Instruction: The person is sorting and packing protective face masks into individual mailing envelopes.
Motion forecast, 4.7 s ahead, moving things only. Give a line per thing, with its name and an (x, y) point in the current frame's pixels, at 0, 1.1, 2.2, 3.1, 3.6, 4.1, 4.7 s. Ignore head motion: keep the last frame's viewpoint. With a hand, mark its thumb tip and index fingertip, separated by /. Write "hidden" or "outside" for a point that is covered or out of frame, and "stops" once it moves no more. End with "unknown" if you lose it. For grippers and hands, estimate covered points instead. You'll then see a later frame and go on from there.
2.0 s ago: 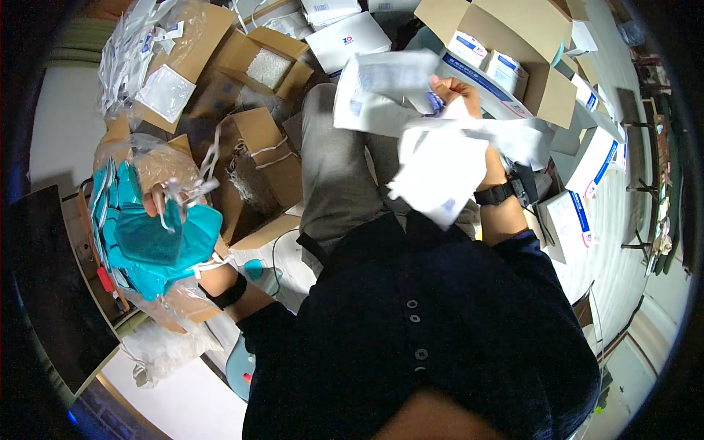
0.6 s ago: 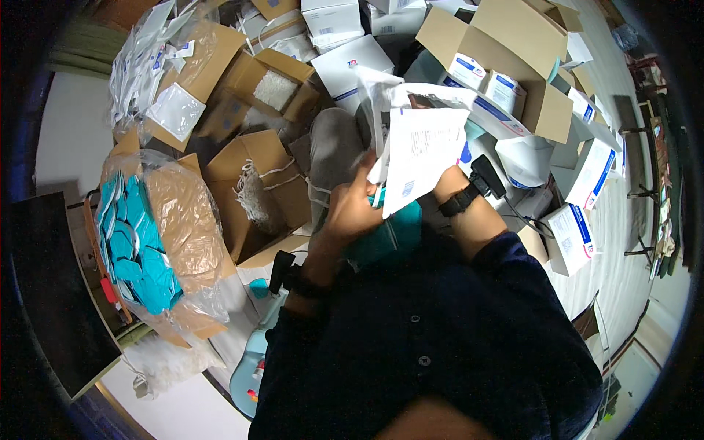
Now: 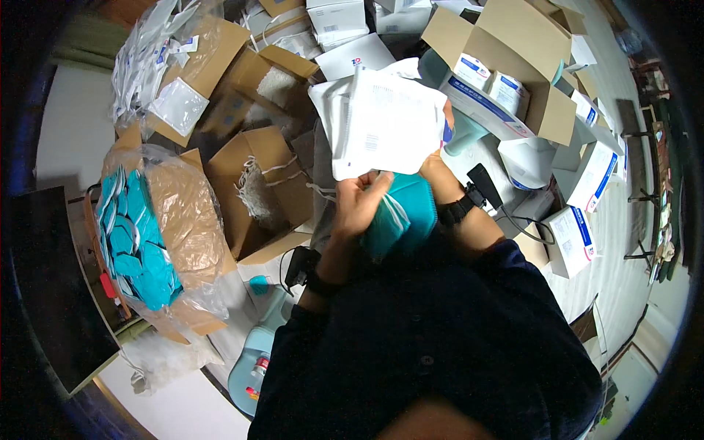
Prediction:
bunch of white packaging pouches: (385, 123) (316, 99) hidden hidden hidden hidden hidden
teal face mask: (400, 214) (363, 148) (400, 118) (374, 190) (406, 170) (418, 154) (425, 132)
teal face mask: hidden hidden hidden (345, 162) (360, 216) stops
left hand: (389, 173)/(385, 164) (309, 134)/(330, 135) (288, 63)/(294, 66) (353, 165)/(345, 148) (372, 184)/(369, 168) (390, 180)/(383, 178) (403, 180)/(399, 176)
right hand: (430, 94)/(413, 94) (356, 161)/(357, 150) (405, 126)/(408, 128) (391, 180)/(394, 174) (417, 131)/(417, 130) (427, 110)/(425, 110) (438, 93)/(437, 94)

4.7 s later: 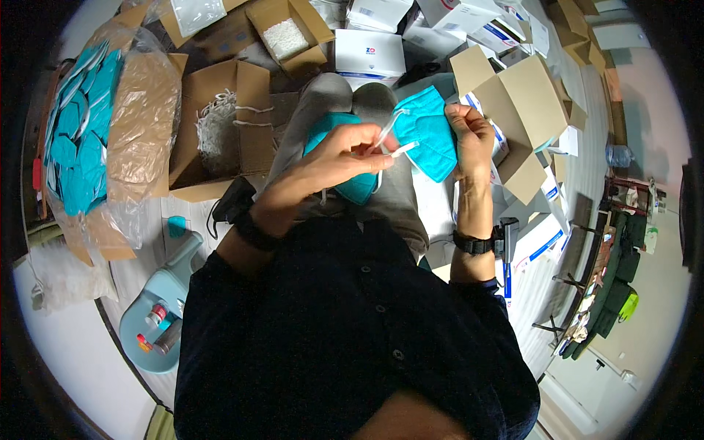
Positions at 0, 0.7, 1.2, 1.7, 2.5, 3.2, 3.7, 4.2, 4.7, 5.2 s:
teal face mask: (426, 133) (403, 168) (402, 173) (418, 148) (458, 158) (453, 164) (431, 156) (442, 161) (443, 193) (423, 204)
teal face mask: (348, 170) (348, 170) (348, 170) (348, 170) (348, 170) (348, 170) (348, 170) (348, 170) (348, 170) (364, 171)
left hand: (392, 164)/(388, 159) (371, 115)/(399, 140) (386, 147)/(383, 164) (415, 185)/(400, 199) (352, 215)/(340, 233) (299, 205)/(287, 225) (389, 157)/(391, 171) (387, 153)/(407, 163) (316, 150)/(325, 152) (348, 159)/(339, 152)
right hand: (449, 108)/(447, 109) (439, 136)/(441, 110) (405, 150)/(401, 148) (462, 132)/(466, 131) (503, 135)/(507, 138) (489, 134)/(494, 137) (470, 113)/(460, 114) (488, 127)/(480, 126) (478, 168)/(473, 155) (417, 181)/(424, 170)

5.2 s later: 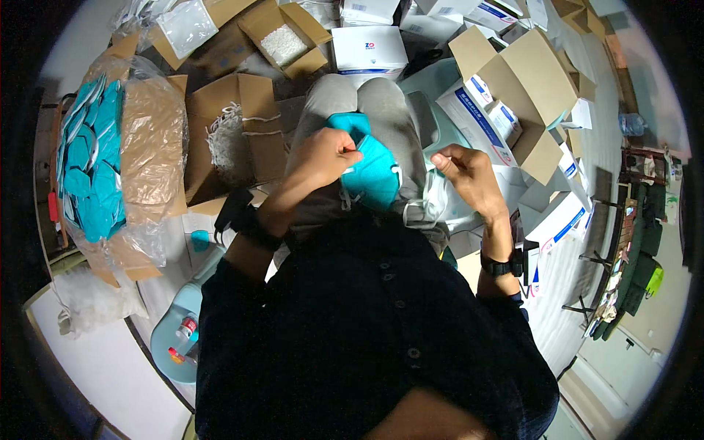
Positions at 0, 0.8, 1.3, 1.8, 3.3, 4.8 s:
teal face mask: (437, 196) (432, 181) (429, 171) (451, 163) (464, 128) (446, 156)
teal face mask: (371, 170) (415, 116) (425, 105) (430, 130) (442, 119) (430, 122)
teal face mask: (347, 122) (347, 122) (347, 122) (347, 122) (347, 122) (359, 135)
left hand: (358, 158)/(348, 152) (387, 162)/(390, 157) (398, 166)/(398, 163) (341, 119)/(369, 139) (380, 203)/(374, 221) (334, 135)/(326, 128)
right hand: (428, 173)/(435, 161) (448, 116)/(439, 127) (449, 109)/(445, 125) (444, 121)/(453, 112) (492, 91)/(492, 85) (450, 126)/(451, 118)

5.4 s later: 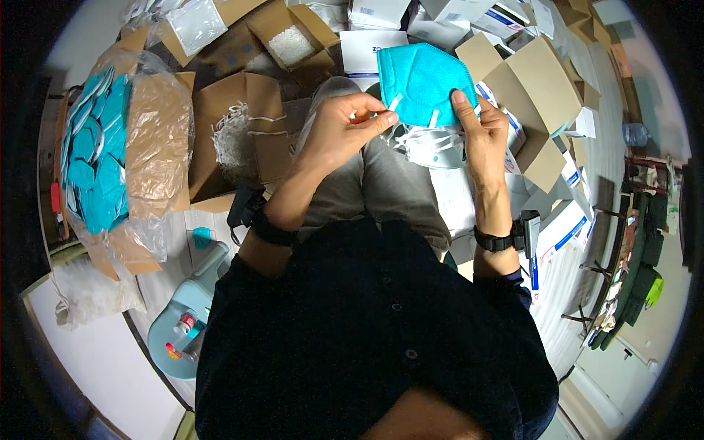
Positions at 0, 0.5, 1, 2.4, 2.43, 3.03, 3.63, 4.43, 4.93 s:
teal face mask: (435, 148) (434, 149) (460, 153) (426, 136) (437, 137) (381, 104) (401, 108) (373, 176) (366, 169)
teal face mask: (425, 84) (423, 81) (417, 112) (395, 84) (421, 88) (378, 161) (396, 163) (397, 121) (383, 121)
left hand: (393, 120)/(389, 116) (409, 152)/(407, 146) (339, 113)/(367, 136) (400, 171)/(395, 186) (395, 178)/(391, 193) (363, 128)/(369, 125) (368, 119)/(381, 131) (280, 22)/(275, 17) outside
right hand: (457, 95)/(446, 99) (452, 90)/(442, 99) (477, 96)/(468, 109) (456, 99)/(450, 92) (462, 95)/(455, 88) (423, 85)/(418, 79) (457, 97)/(448, 88) (396, 141)/(385, 147) (379, 152)/(369, 152)

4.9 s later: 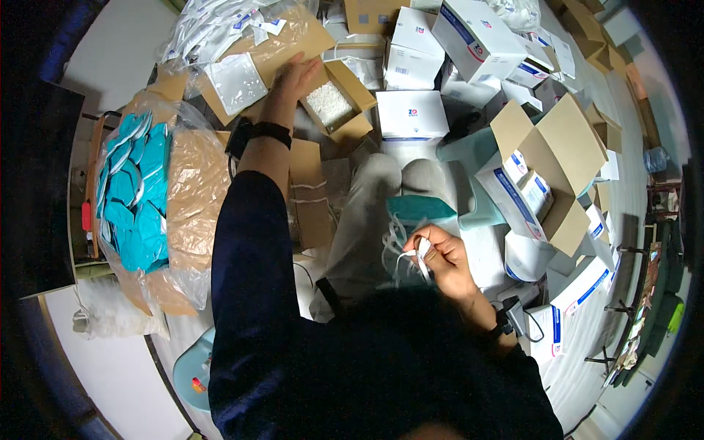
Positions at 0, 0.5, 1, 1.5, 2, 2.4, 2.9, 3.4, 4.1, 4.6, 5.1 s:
teal face mask: (405, 262) (402, 259) (421, 273) stops
teal face mask: (420, 209) (354, 236) (338, 231) (400, 222) (396, 203) (415, 200) (388, 206) (393, 188) (398, 190) (413, 215) (366, 267)
bunch of white elastic mask straps: hidden hidden hidden hidden (429, 227) (437, 242) (483, 209) (404, 233) (456, 210) (471, 199) (483, 189)
left hand: (307, 53)/(307, 50) (380, 184)/(380, 190) (322, 218)/(316, 210) (381, 197)/(372, 178) (404, 225)/(397, 211) (406, 220)/(404, 205) (379, 236)/(365, 206) (382, 209)/(392, 199) (377, 206)/(385, 191) (392, 235)/(394, 225) (338, 269)/(340, 254)
right hand: (417, 247)/(408, 247) (398, 309)/(381, 303) (401, 318)/(392, 300) (412, 237)/(415, 239) (438, 208)/(440, 207) (437, 217)/(429, 219) (479, 203)/(474, 206) (394, 235)/(402, 227) (443, 201)/(444, 198) (419, 221)/(417, 215) (486, 179)/(488, 183)

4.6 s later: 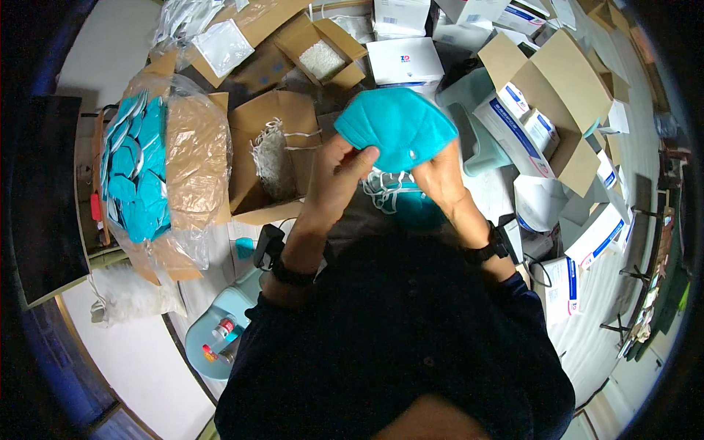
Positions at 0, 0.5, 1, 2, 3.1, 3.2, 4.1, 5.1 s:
teal face mask: hidden hidden (396, 178) (381, 173) (349, 134) (349, 133) (385, 148) (356, 149)
teal face mask: (395, 128) (347, 183) (339, 192) (346, 247) (311, 219) (311, 219) (360, 230) (349, 207)
bunch of white elastic mask straps: (462, 118) (476, 111) (413, 153) (469, 128) (433, 130) (433, 130) (405, 166) (409, 190)
left hand: (376, 152)/(379, 144) (321, 190)/(323, 176) (333, 163)/(350, 163) (362, 191)/(352, 201) (314, 158)/(333, 153) (312, 157)/(332, 150) (379, 176)/(372, 172) (342, 148)/(340, 150)
right hand: (405, 137)/(402, 130) (478, 100)/(481, 105) (400, 158)/(408, 156) (469, 130)/(468, 124) (428, 130)/(422, 134) (424, 131)/(417, 134) (394, 163)/(393, 165) (395, 193)/(398, 191)

